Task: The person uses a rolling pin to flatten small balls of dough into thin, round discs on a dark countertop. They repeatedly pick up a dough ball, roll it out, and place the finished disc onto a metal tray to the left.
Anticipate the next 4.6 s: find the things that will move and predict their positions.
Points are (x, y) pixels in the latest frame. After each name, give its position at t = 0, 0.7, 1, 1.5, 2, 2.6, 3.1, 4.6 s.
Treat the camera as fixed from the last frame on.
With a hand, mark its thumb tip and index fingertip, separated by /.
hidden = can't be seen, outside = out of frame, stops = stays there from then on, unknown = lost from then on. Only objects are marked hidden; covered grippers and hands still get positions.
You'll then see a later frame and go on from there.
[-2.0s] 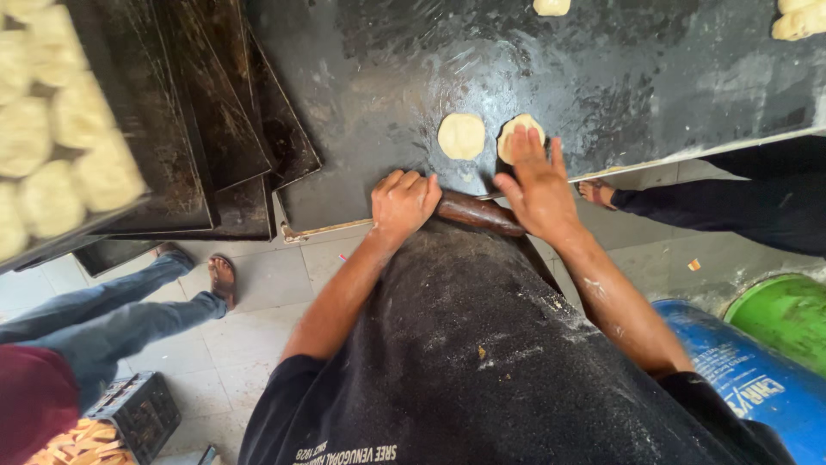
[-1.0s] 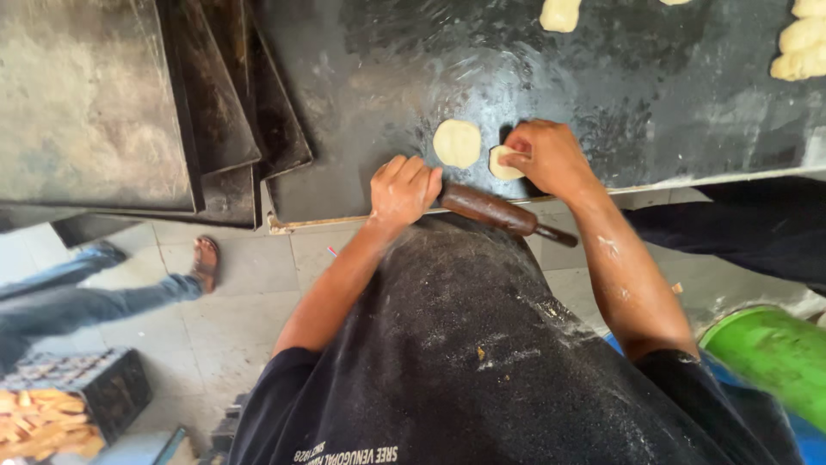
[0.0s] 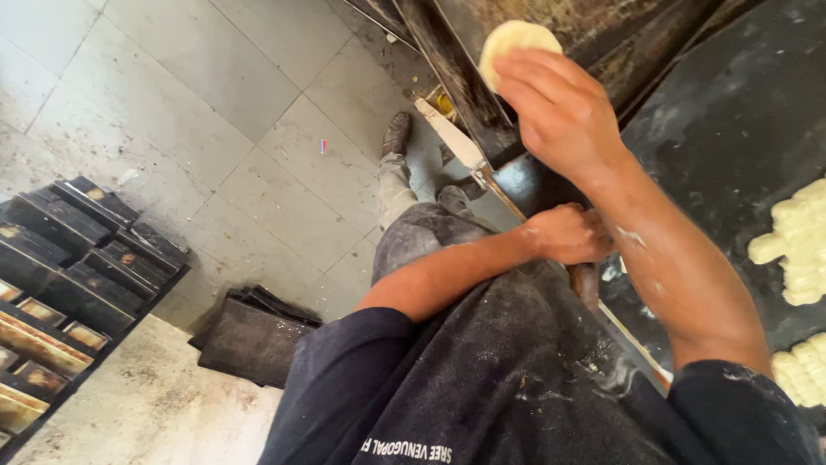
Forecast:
dark wooden rolling pin: (583, 282) (560, 280) (567, 289) (571, 295) (577, 278) (576, 288) (570, 303) (604, 261)
pale dough piece: (519, 54) (489, 96) stops
pale dough piece: (610, 247) (610, 247) (609, 252) (614, 258) (588, 19) (527, 45) stops
pale dough piece: (746, 242) (746, 242) (746, 242) (746, 242) (746, 242) (746, 242) (678, 268) (591, 254)
left hand: (604, 252)/(599, 244) (567, 236)/(559, 231) (574, 239)/(554, 236) (575, 247)/(564, 244) (593, 256)/(577, 248) (571, 250)/(566, 246) (579, 248)/(556, 247) (596, 221)/(575, 215)
right hand: (531, 89)/(500, 77) (665, 232)/(674, 226) (605, 251)/(622, 241) (630, 247)/(621, 235) (568, 69)/(564, 40) (660, 223)/(670, 214) (677, 289)/(714, 278) (652, 273)/(644, 282)

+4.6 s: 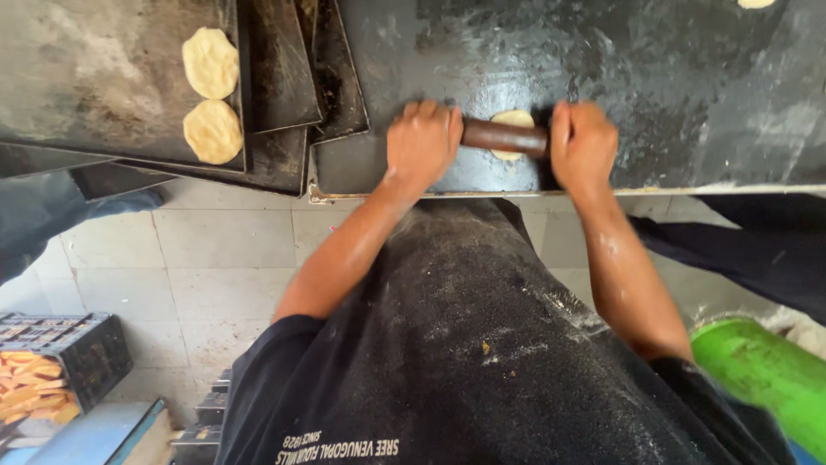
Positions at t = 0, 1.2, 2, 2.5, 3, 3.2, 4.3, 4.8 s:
dark wooden rolling pin: (503, 137) (458, 179) (477, 203) (475, 220) (475, 223) (475, 221) (442, 208) (436, 203)
pale dough piece: (511, 134) outside (197, 2) stops
pale dough piece: hidden hidden outside (505, 129) (514, 131) (519, 132) (484, 151) (334, 45)
left hand: (459, 112)/(444, 123) (450, 150)/(430, 160) (441, 161)/(423, 175) (444, 173)/(426, 183) (447, 171)/(430, 181) (446, 170)/(428, 182) (401, 162)/(384, 180) (424, 162)/(400, 174)
right hand: (557, 108)/(563, 122) outside outside (514, 135)/(509, 110) (505, 146)/(521, 95) (472, 183)/(507, 129) (479, 149)/(481, 139) (313, 42)/(300, 27)

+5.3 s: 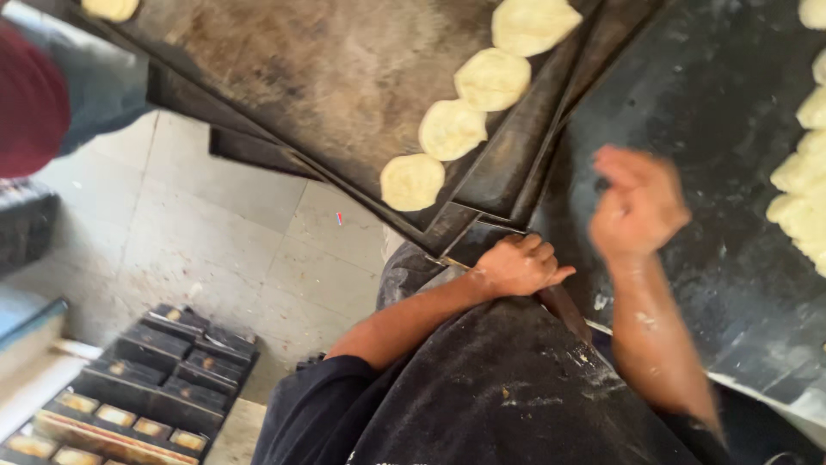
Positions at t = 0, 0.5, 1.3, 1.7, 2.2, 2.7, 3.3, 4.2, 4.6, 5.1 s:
dark wooden rolling pin: (561, 306) (565, 317) (552, 332) (549, 330) (601, 281) (535, 312) (543, 286) (557, 307) (545, 322) (546, 326)
pale dough piece: hidden (755, 157) (628, 225) (576, 253) (570, 249) (560, 252) outside hidden hidden hidden
pale dough piece: hidden hidden hidden hidden hidden hidden hidden hidden (630, 257) (614, 269)
left hand: (563, 273)/(546, 266) (559, 263)/(532, 269) (559, 278)/(533, 278) (555, 267)/(527, 271) (579, 239)/(558, 238) (523, 263)/(504, 266) (540, 257)/(517, 257) (539, 259)/(520, 262) (536, 268)/(518, 269) (544, 272)/(524, 273)
right hand: (624, 171)/(603, 158) (792, 186)/(815, 165) (601, 275)/(628, 248) (571, 304)/(613, 276) (654, 288)/(653, 294) (578, 266)/(586, 258) outside unknown

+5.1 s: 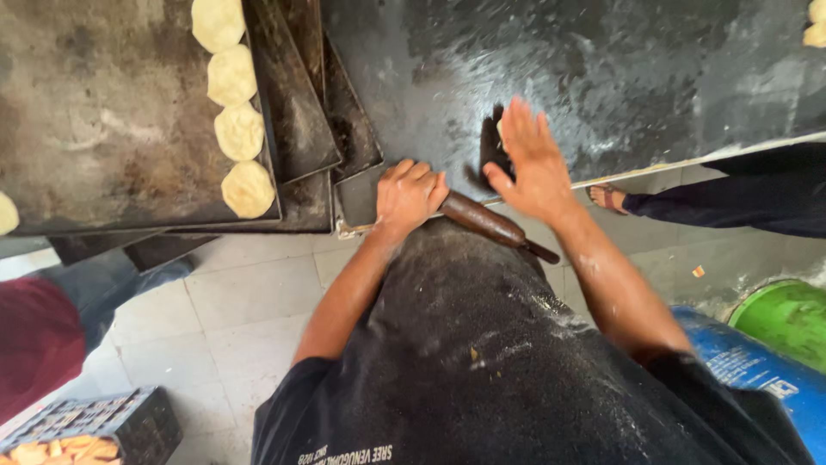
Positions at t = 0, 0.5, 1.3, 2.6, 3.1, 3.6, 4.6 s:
dark wooden rolling pin: (481, 218) (495, 146) (449, 210) (428, 170) (445, 196) (453, 217) (440, 194)
pale dough piece: (503, 130) (507, 145) (488, 160) hidden hidden hidden hidden
pale dough piece: hidden hidden hidden hidden (457, 94) (474, 127) (456, 153)
left hand: (445, 175)/(432, 188) (443, 129)/(432, 145) (409, 176)/(396, 191) (397, 146)/(385, 163) (411, 162)/(399, 177) (414, 174)/(402, 188) (390, 166)/(378, 179)
right hand: (492, 169)/(510, 112) (541, 120)/(549, 130) (483, 154)/(481, 137) unknown

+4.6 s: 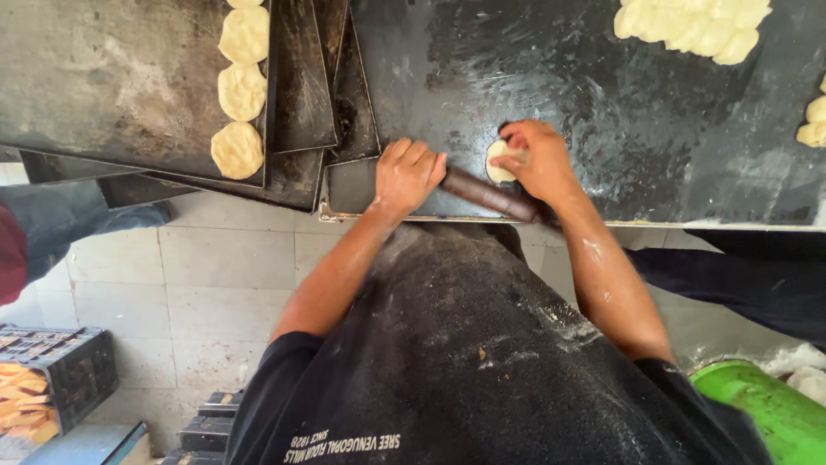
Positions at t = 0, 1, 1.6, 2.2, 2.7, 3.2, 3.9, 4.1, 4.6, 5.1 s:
dark wooden rolling pin: (488, 195) (438, 206) (446, 199) (452, 205) (459, 224) (460, 201) (465, 209) (451, 223) (452, 215) (464, 186)
pale dough piece: (503, 160) (132, 124) (152, 148) stops
pale dough piece: hidden hidden hidden (497, 35) (497, 96) (496, 146) (484, 163) (490, 176) (373, 134) (140, 135)
left hand: (445, 158)/(429, 168) (433, 173)/(420, 179) (422, 168)/(415, 172) (419, 169)/(405, 179) (425, 177)/(412, 186) (425, 156)/(411, 175) (423, 164)/(408, 176) (410, 179)/(397, 190) (432, 171)/(419, 180) (456, 158)/(445, 165)
right hand: (499, 159)/(510, 141) (154, 139)/(128, 150) outside (508, 32)/(492, 13) (497, 157)/(492, 129) (477, 185)/(493, 151) (478, 165)/(483, 146) (487, 171)/(485, 154) (370, 116)/(357, 102) (115, 105)/(97, 127)

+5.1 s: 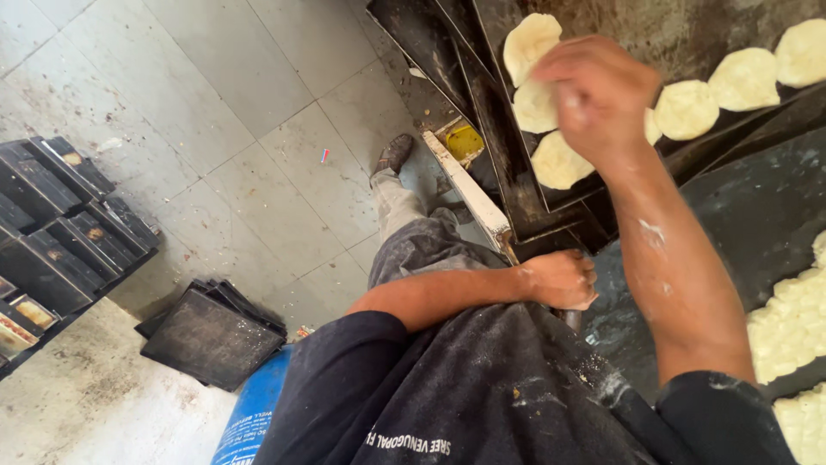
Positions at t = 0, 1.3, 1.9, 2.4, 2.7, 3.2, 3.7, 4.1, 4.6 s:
dark wooden rolling pin: (572, 316) (572, 317) (572, 319) (589, 317) (602, 325) (570, 335) (555, 347) (575, 315) (607, 313)
pale dough piece: (530, 45) (523, 27) (522, 32) outside stops
pale dough piece: hidden hidden hidden hidden hidden (673, 302) (623, 318) stops
left hand: (589, 298)/(572, 288) (591, 298)/(573, 287) (592, 299)/(573, 289) (586, 277)/(572, 275) (603, 279)/(584, 278) (578, 286)/(561, 283) (576, 297)/(558, 292) (586, 272)/(562, 270) (607, 278)/(591, 271)
right hand: (560, 67)/(533, 65) (522, 92)/(525, 24) (548, 70)/(541, 41) (803, 146)/(812, 140) unknown

